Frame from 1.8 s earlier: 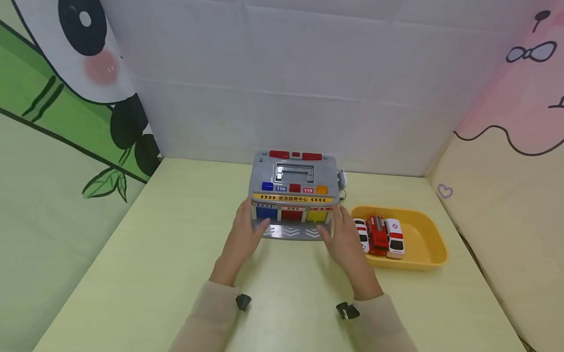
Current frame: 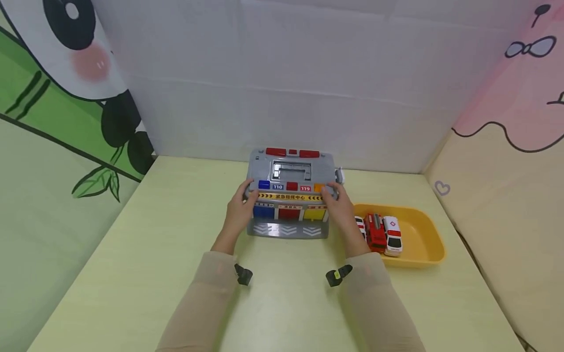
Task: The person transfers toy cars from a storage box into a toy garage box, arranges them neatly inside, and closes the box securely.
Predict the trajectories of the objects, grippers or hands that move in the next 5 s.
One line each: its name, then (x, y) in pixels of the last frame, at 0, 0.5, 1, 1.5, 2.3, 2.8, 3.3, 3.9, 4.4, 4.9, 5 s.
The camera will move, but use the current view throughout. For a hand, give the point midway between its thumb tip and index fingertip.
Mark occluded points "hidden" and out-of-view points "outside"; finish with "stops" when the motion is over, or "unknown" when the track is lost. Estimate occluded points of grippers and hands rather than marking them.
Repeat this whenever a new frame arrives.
right hand: (317, 185) (317, 185) (316, 185) (318, 186) (329, 191) (339, 195) (348, 200) (360, 205) (373, 210) (382, 217) (383, 219)

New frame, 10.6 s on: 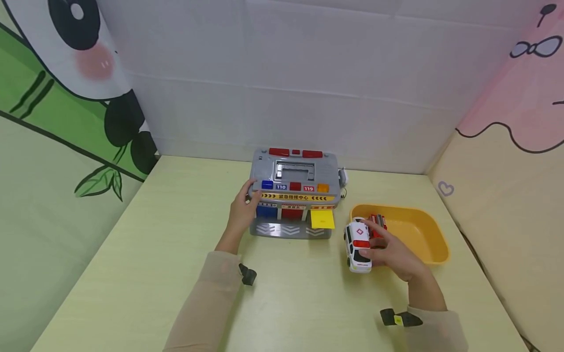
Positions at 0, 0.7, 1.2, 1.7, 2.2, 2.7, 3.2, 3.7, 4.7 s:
white toy ambulance: (358, 246) (343, 256) (331, 261) (326, 253) (322, 245) (319, 242) (318, 240) (317, 238) (317, 232)
right hand: (352, 235) (337, 243) (325, 248) (320, 241) (317, 235) (313, 229) (312, 228) (312, 227) (319, 229)

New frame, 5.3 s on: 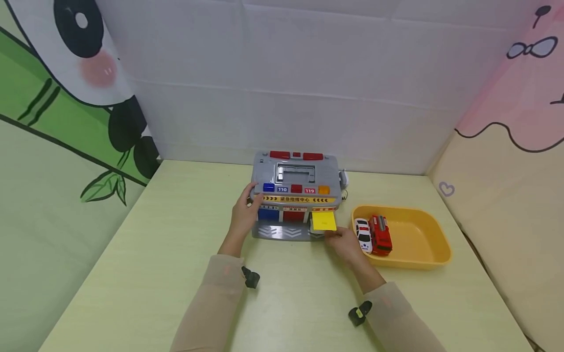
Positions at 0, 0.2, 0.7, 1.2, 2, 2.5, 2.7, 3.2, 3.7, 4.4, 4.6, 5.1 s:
right hand: (318, 235) (318, 233) (318, 231) (322, 227) (326, 208) (317, 203) stops

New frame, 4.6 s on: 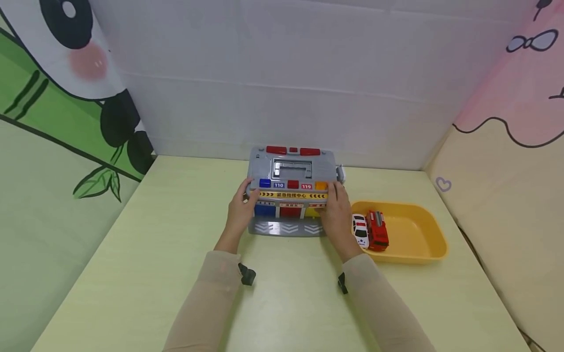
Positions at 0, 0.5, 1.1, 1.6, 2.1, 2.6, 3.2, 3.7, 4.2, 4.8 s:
right hand: (314, 195) (314, 195) (313, 201) (307, 204) (297, 196) (290, 189) (289, 183) stops

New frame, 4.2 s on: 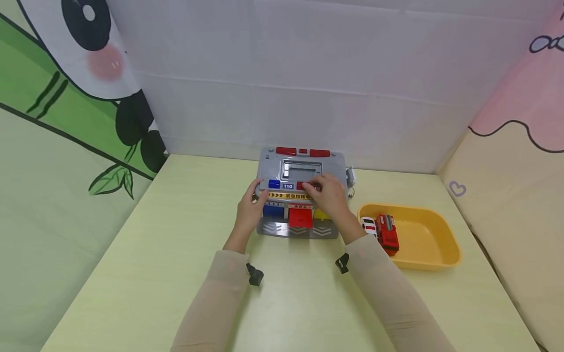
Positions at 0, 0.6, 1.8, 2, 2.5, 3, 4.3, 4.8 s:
right hand: (297, 185) (300, 187) (321, 191) (325, 192) (339, 196) (351, 205) (379, 224) (378, 226)

